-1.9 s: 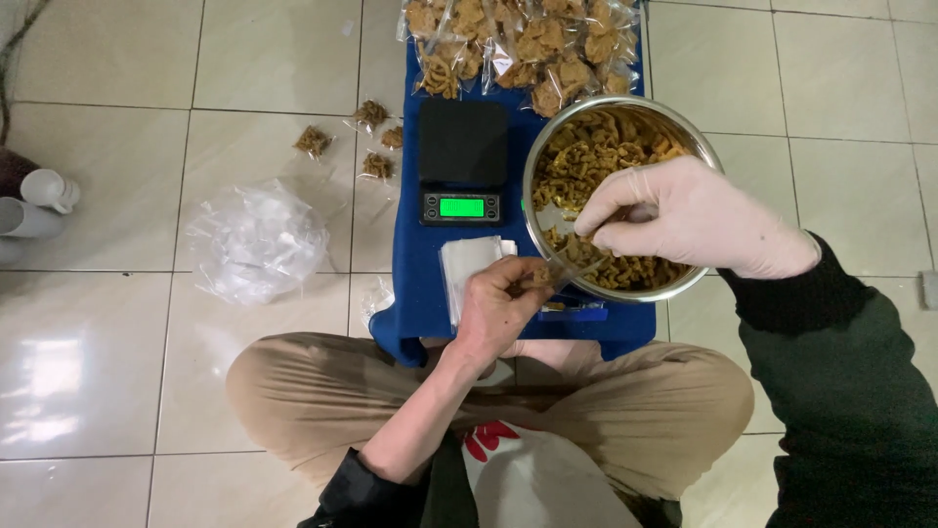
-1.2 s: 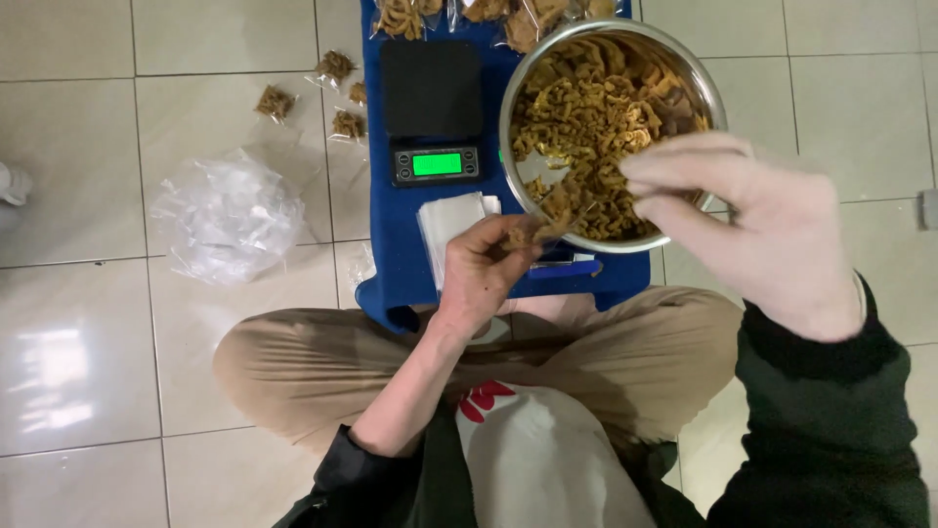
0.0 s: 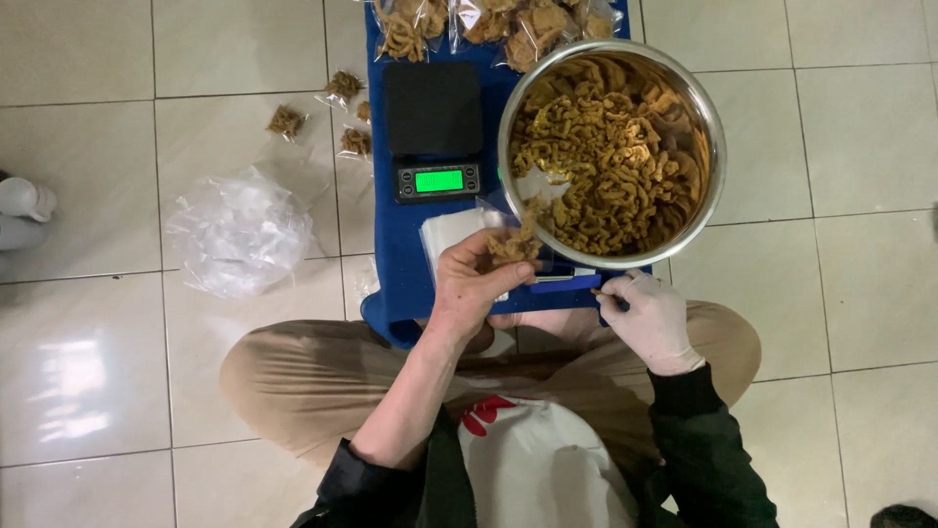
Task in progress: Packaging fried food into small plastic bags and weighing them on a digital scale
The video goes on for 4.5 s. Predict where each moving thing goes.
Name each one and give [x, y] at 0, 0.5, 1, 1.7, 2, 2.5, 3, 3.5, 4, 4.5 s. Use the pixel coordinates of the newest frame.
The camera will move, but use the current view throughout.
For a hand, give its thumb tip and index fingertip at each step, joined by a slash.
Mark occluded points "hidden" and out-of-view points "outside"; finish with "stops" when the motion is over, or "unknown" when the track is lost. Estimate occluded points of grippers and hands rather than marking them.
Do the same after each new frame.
small clear plastic bag of fried snacks: [514, 246] [550, 267] [507, 263] [526, 268] [529, 263] [524, 277] [517, 275] [501, 270] [528, 268] [524, 269]
small fried snack piece: [596, 292] [624, 284] hidden hidden hidden hidden hidden hidden hidden hidden
left hand: [529, 275]/[519, 242] [542, 291]/[547, 261] [512, 284]/[504, 260] [529, 288]/[525, 266] [534, 293]/[528, 270] [540, 303]/[540, 270] [531, 303]/[527, 267] [514, 295]/[506, 259] [540, 293]/[534, 256] [535, 292]/[530, 257]
right hand: [597, 293]/[604, 294] [635, 289]/[645, 271] [580, 221]/[548, 210] [607, 209]/[585, 193] [564, 259]/[542, 231] [545, 285]/[528, 275] [570, 219]/[545, 208] [532, 211]/[533, 208] [531, 214]/[538, 224] [554, 240]/[539, 224]

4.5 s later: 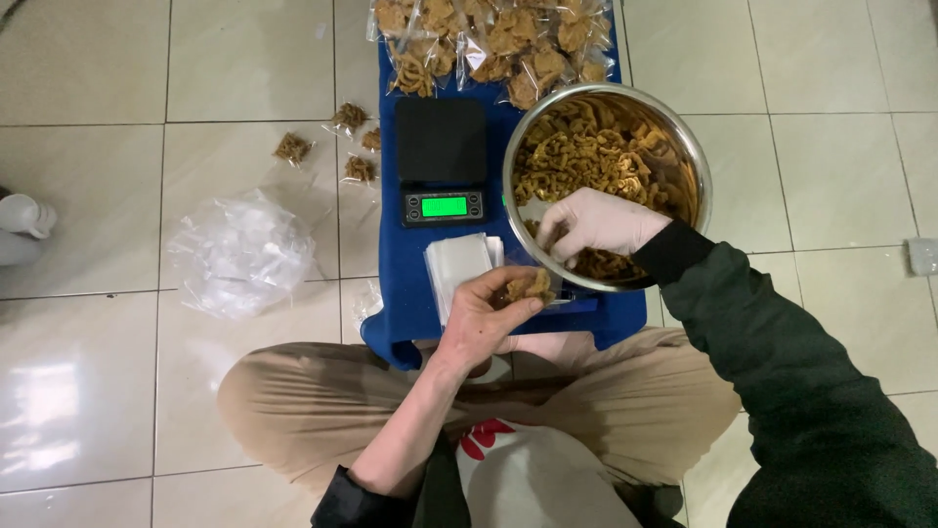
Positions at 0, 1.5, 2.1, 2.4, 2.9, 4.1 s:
small clear plastic bag of fried snacks: [531, 286] [546, 284] [500, 236] [455, 147] [436, 138] [431, 146]
left hand: [541, 308]/[536, 275] [555, 310]/[549, 266] [498, 217]/[499, 211] [442, 131]/[445, 130] [397, 136]/[400, 135] [335, 275]/[324, 265]
right hand: [556, 261]/[542, 246] [579, 272]/[566, 273] [617, 220]/[606, 199] [636, 274]/[642, 251] [597, 290]/[610, 263] [595, 291]/[598, 267]

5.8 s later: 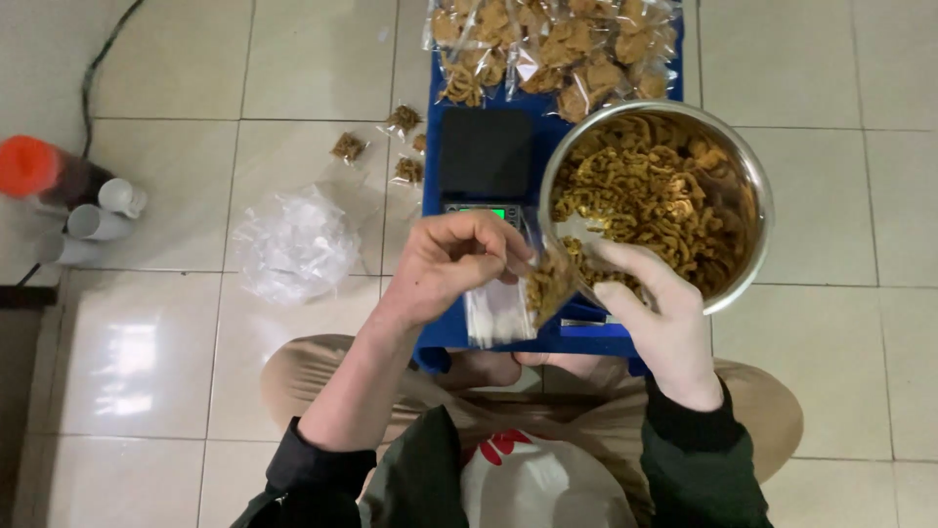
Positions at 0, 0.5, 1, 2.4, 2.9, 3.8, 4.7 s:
small clear plastic bag of fried snacks: [544, 282] [607, 262] [605, 277] [587, 292] [582, 300] [496, 160] [472, 149]
left hand: [503, 261]/[496, 268] [599, 300]/[586, 220] [591, 301]/[604, 265] [586, 312]/[593, 283] [589, 315]/[599, 290] [483, 166]/[487, 162] [438, 119]/[436, 155]
right hand: [596, 285]/[601, 248] [625, 277]/[634, 269] [669, 305]/[660, 287] [688, 270]/[676, 256] [619, 300]/[617, 296] [670, 294]/[669, 290] [640, 289]/[647, 285]

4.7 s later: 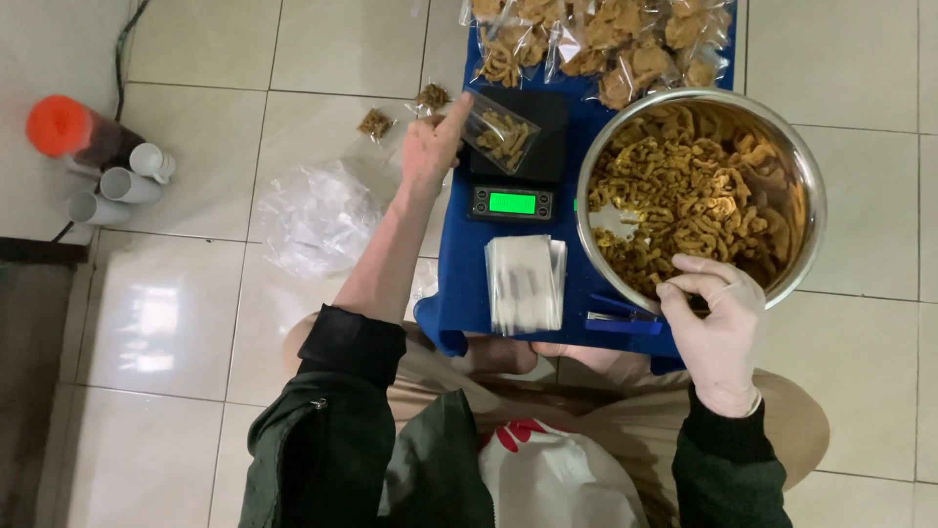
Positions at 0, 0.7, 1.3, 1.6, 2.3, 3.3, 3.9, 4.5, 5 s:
small clear plastic bag of fried snacks: [498, 133] [498, 133] [498, 133] [499, 127] [551, 257] [549, 181] [511, 141] stops
left hand: [466, 99]/[461, 137] [441, 98]/[451, 140] [463, 130]/[464, 140] [469, 129]/[472, 130] [519, 243]/[524, 241] [519, 166]/[525, 164] [476, 134]/[474, 141] [457, 121]/[453, 134] [471, 124]/[465, 124]
right hand: [666, 288]/[673, 284] [665, 290]/[673, 286] [664, 290]/[672, 287] [662, 290]/[671, 286] [630, 232]/[634, 225] [662, 270]/[660, 257] [650, 280]/[650, 277] stops

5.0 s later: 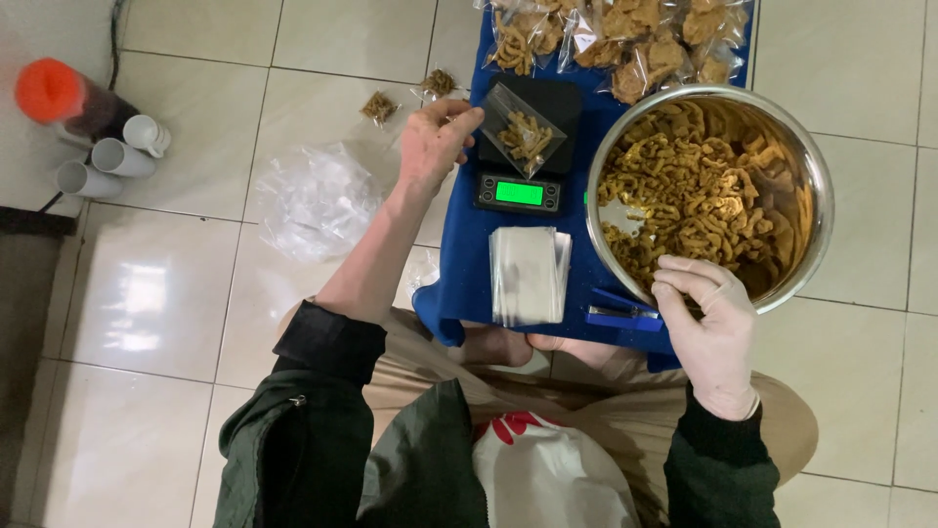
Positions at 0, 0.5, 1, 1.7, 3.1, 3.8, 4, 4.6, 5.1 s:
small clear plastic bag of fried snacks: [522, 132] [522, 132] [517, 132] [497, 226] [508, 262] [533, 256] [547, 253] [550, 263] [546, 270]
left hand: [480, 113]/[473, 113] [483, 120]/[479, 108] [478, 122]/[479, 120] [473, 212]/[482, 226] [486, 255]/[494, 265] [516, 253]/[523, 271] [530, 254]/[532, 274] [535, 258]/[544, 271] [536, 307]/[531, 208]
right hand: [657, 281]/[658, 278] [659, 289]/[659, 275] [698, 261]/[695, 247] [603, 195]/[610, 195] [631, 175]/[631, 177] [632, 196]/[627, 196] [581, 241]/[573, 240] [561, 256]/[556, 247] [573, 269]/[565, 279]

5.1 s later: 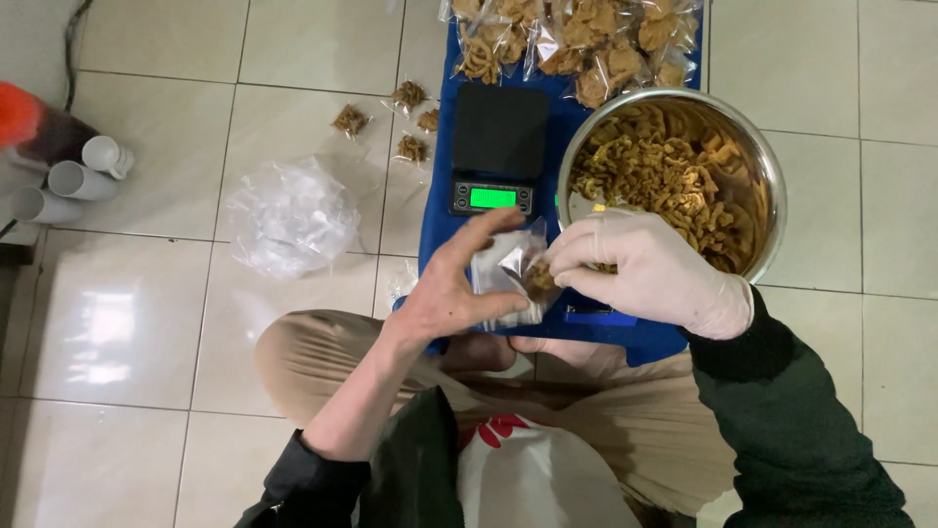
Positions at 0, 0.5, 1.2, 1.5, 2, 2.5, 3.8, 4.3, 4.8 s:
small clear plastic bag of fried snacks: [533, 273] [493, 263] [477, 273] [479, 273] [479, 277] [484, 276] [538, 268] [553, 258] [568, 242]
left hand: [525, 310]/[516, 213] [515, 298]/[504, 258] [497, 301]/[486, 268] [496, 300]/[485, 268] [499, 303]/[489, 272] [501, 301]/[491, 272] [552, 303]/[544, 253] [563, 290]/[555, 228] [537, 212]/[543, 210]
right hand: [560, 271]/[553, 281] [625, 175]/[609, 169] [597, 218]/[608, 218] [668, 162]/[671, 174] [608, 177]/[612, 190] [592, 196]/[594, 200] [599, 243]/[580, 223] [580, 253]/[577, 249] [597, 226]/[600, 224]

